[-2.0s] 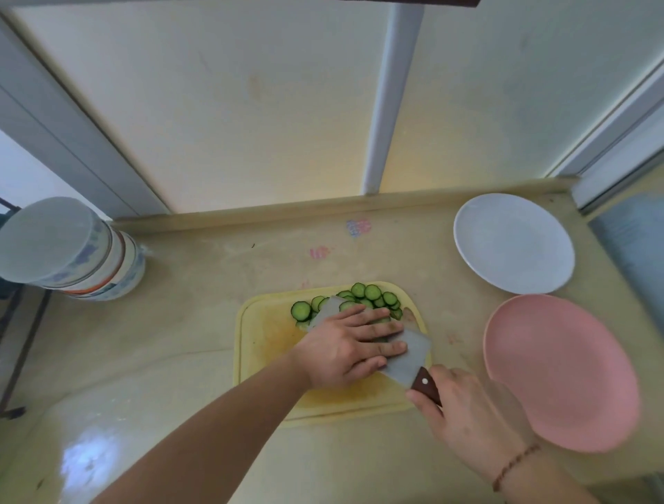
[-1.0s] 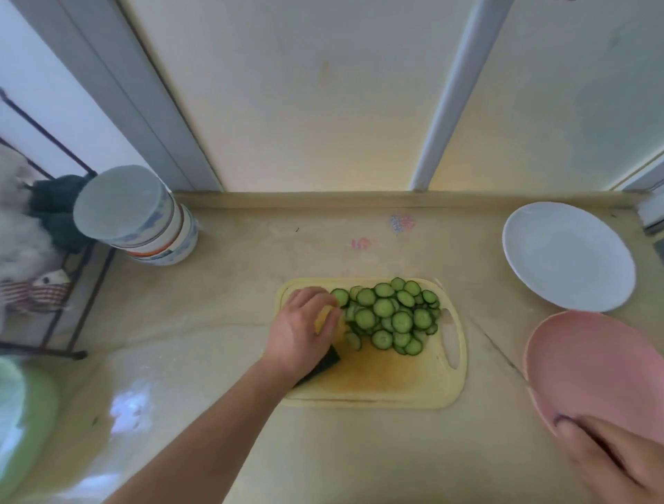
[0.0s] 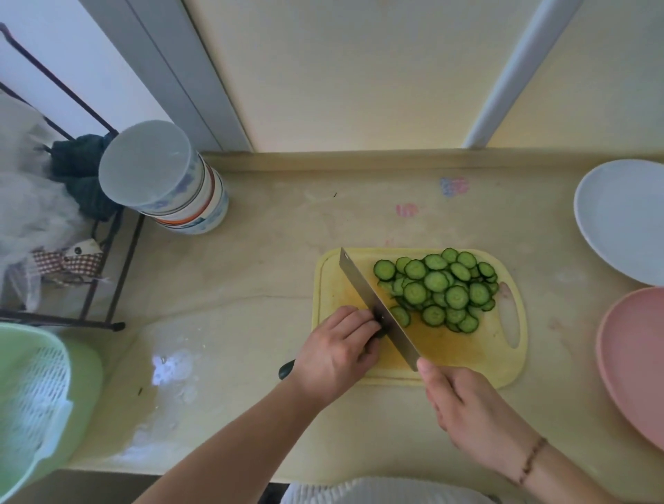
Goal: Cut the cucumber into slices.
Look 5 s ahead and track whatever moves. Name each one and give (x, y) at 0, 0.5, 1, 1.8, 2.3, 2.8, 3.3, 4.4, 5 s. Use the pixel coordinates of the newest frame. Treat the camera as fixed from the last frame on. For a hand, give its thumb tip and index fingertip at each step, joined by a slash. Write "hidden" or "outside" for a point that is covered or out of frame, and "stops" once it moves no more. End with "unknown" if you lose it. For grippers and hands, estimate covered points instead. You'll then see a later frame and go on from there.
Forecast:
cleaver with wooden handle: (389, 322) (381, 312) (383, 319) (378, 312) (369, 310) (378, 307) (365, 307) (365, 306) (389, 304)
dark green cucumber: (334, 348) (333, 351) (332, 353) (329, 353) (329, 352) (327, 354) (326, 355) stops
right hand: (422, 362)/(443, 406) (407, 344)/(424, 388) (412, 360)/(432, 404) (404, 351)/(429, 394) (392, 343)/(413, 389) (403, 342)/(425, 387) (390, 342)/(414, 386) (391, 339)/(410, 384) (417, 335)/(429, 380)

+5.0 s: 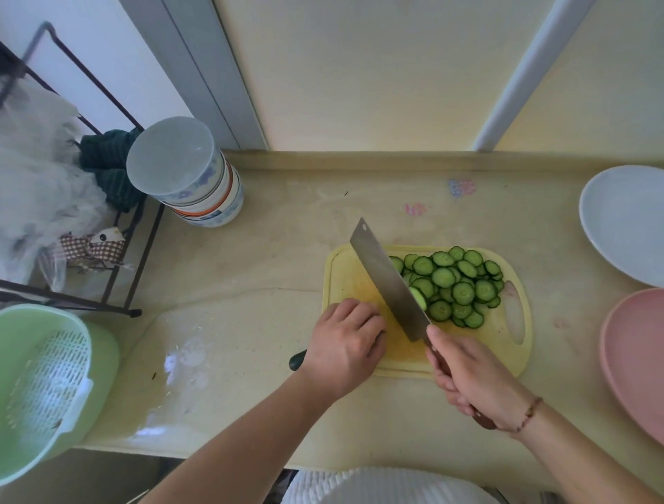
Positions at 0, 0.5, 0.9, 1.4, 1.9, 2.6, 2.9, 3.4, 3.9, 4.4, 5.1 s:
cleaver with wooden handle: (398, 295) (446, 307) (432, 296) (531, 355) (569, 372) (385, 314) (386, 314) (369, 302) (377, 299) (364, 293) (369, 297)
dark green cucumber: (334, 345) (325, 358) hidden hidden hidden (346, 340) (342, 341) stops
pile of cucumber slices: (449, 287) (474, 278) (462, 273) (458, 272) (443, 286) stops
left hand: (378, 327)/(380, 328) (413, 337)/(419, 312) (474, 347)/(492, 321) (460, 309)/(474, 285) (403, 291)/(407, 278) (377, 331)/(376, 323) (375, 329)/(376, 325) (376, 329)/(377, 323) (373, 330)/(373, 323) stops
right hand: (425, 325)/(436, 368) (467, 348)/(486, 357) (481, 365)/(495, 353) (572, 409)/(604, 432) (616, 424)/(632, 463) (413, 348)/(431, 389) (415, 359)/(434, 401) (395, 337)/(413, 379) (404, 337)/(419, 380) (389, 324)/(405, 368) (396, 336)/(413, 377)

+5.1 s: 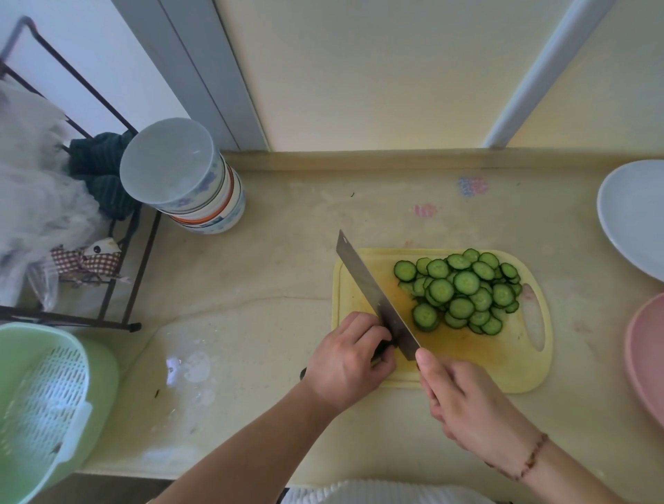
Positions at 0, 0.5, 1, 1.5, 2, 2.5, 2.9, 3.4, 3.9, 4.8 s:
cleaver with wooden handle: (386, 309) (374, 300) (384, 305) (373, 299) (380, 303) (383, 309) (369, 300) (379, 302) (381, 307) (413, 299)
left hand: (385, 341)/(385, 336) (388, 342)/(386, 338) (383, 340)/(380, 340) (384, 340)/(378, 346) (383, 342)/(378, 342) (384, 340)/(377, 342) (384, 339)/(374, 347) (377, 339)/(377, 339) stops
right hand: (418, 352)/(436, 394) (399, 338)/(415, 380) (411, 346)/(427, 390) (401, 335)/(418, 378) (408, 340)/(425, 385) (413, 349)/(426, 393) (395, 339)/(410, 380) (405, 343)/(419, 386) (409, 350)/(425, 394) (439, 331)/(445, 376)

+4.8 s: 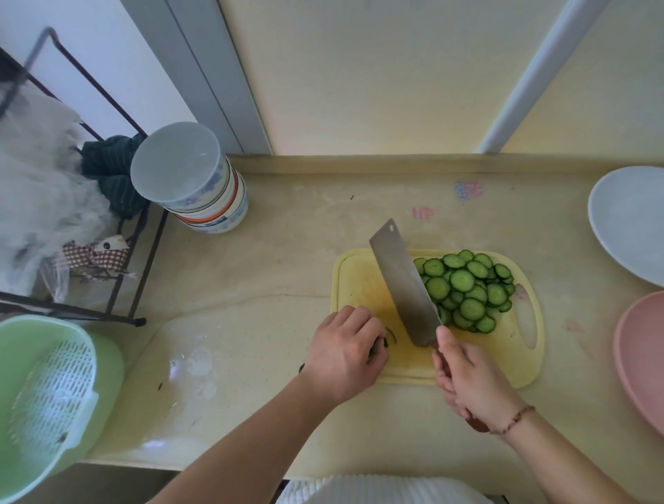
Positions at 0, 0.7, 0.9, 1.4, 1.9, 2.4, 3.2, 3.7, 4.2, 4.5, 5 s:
cleaver with wooden handle: (409, 296) (424, 298) (432, 297) (559, 362) (476, 349) (410, 342) (429, 331) (425, 325) (407, 313) (413, 309) (414, 309)
dark green cucumber: (342, 352) (361, 354) (361, 354) (367, 355) (374, 357) (367, 362) (401, 355) (397, 350) stops
pile of cucumber slices: (464, 291) (483, 280) (475, 277) (467, 280) (454, 293) stops
left hand: (375, 335)/(376, 338) (490, 349)/(507, 322) (489, 339)/(505, 317) (460, 304)/(472, 291) (384, 347)/(377, 328) (377, 364)/(376, 334) (405, 346)/(409, 331) stops
right hand: (433, 326)/(438, 370) (482, 354)/(493, 345) (495, 363)/(507, 351) (604, 437)/(660, 440) (519, 385)/(543, 432) (443, 365)/(464, 406) (462, 362)/(483, 404) (461, 362)/(482, 408) (438, 343)/(458, 388) (442, 341)/(460, 386) (449, 346)/(467, 391)

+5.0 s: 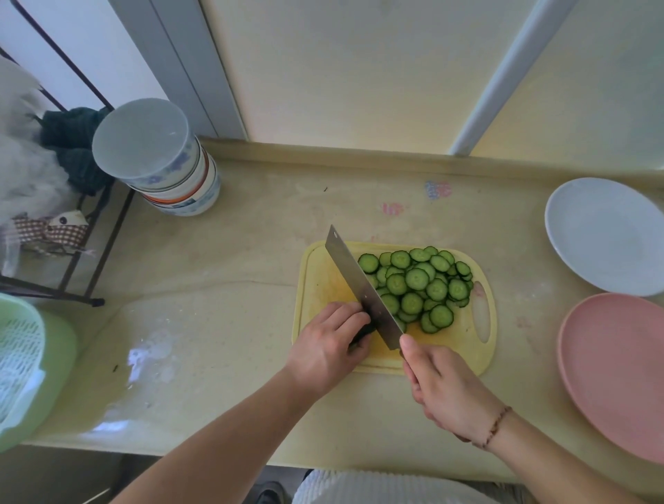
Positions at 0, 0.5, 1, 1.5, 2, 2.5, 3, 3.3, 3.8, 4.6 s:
cleaver with wooden handle: (372, 298) (360, 290) (369, 294) (357, 288) (367, 293) (368, 296) (354, 287) (361, 291) (367, 295) (377, 288)
right hand: (402, 334)/(417, 377) (384, 325)/(399, 366) (396, 334)/(412, 376) (381, 322)/(396, 366) (392, 330)/(406, 372) (395, 333)/(409, 378) (378, 321)/(390, 363) (385, 322)/(400, 367) (392, 332)/(408, 378) (400, 316)/(407, 358)

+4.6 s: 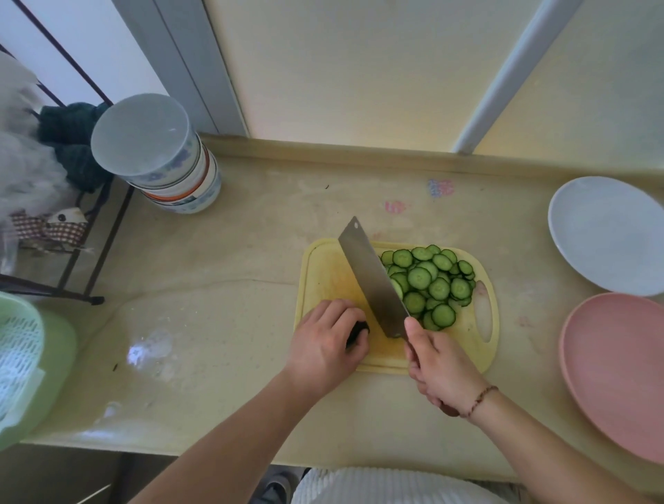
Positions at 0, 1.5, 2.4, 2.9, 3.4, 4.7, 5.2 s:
cleaver with wooden handle: (380, 288) (455, 324) (558, 339) (386, 320) (375, 320) (371, 321) (371, 312)
left hand: (361, 328)/(360, 319) (436, 334)/(450, 297) (420, 271)/(420, 239) (357, 339)/(357, 323) (355, 336)/(359, 327) (357, 334)/(364, 323) (356, 338)/(359, 322)
right hand: (403, 316)/(409, 358) (464, 363)/(482, 362) (599, 412)/(614, 433) (411, 361)/(429, 399) (400, 360)/(418, 401) (396, 356)/(416, 402) (397, 352)/(415, 399)

